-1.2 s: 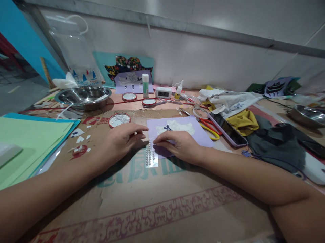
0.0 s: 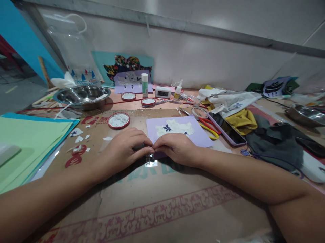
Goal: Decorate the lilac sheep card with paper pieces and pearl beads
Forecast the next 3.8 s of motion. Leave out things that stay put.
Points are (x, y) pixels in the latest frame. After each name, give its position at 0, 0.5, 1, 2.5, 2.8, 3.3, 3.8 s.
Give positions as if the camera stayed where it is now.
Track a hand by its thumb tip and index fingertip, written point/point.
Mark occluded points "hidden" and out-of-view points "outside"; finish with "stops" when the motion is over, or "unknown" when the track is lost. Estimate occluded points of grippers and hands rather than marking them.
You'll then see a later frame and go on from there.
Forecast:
left hand: (154, 150)/(152, 149) (154, 151)/(152, 149) (154, 152)/(153, 152) (154, 149)/(151, 148) (153, 146)/(152, 146) (148, 142)/(154, 139) (149, 143)/(155, 139)

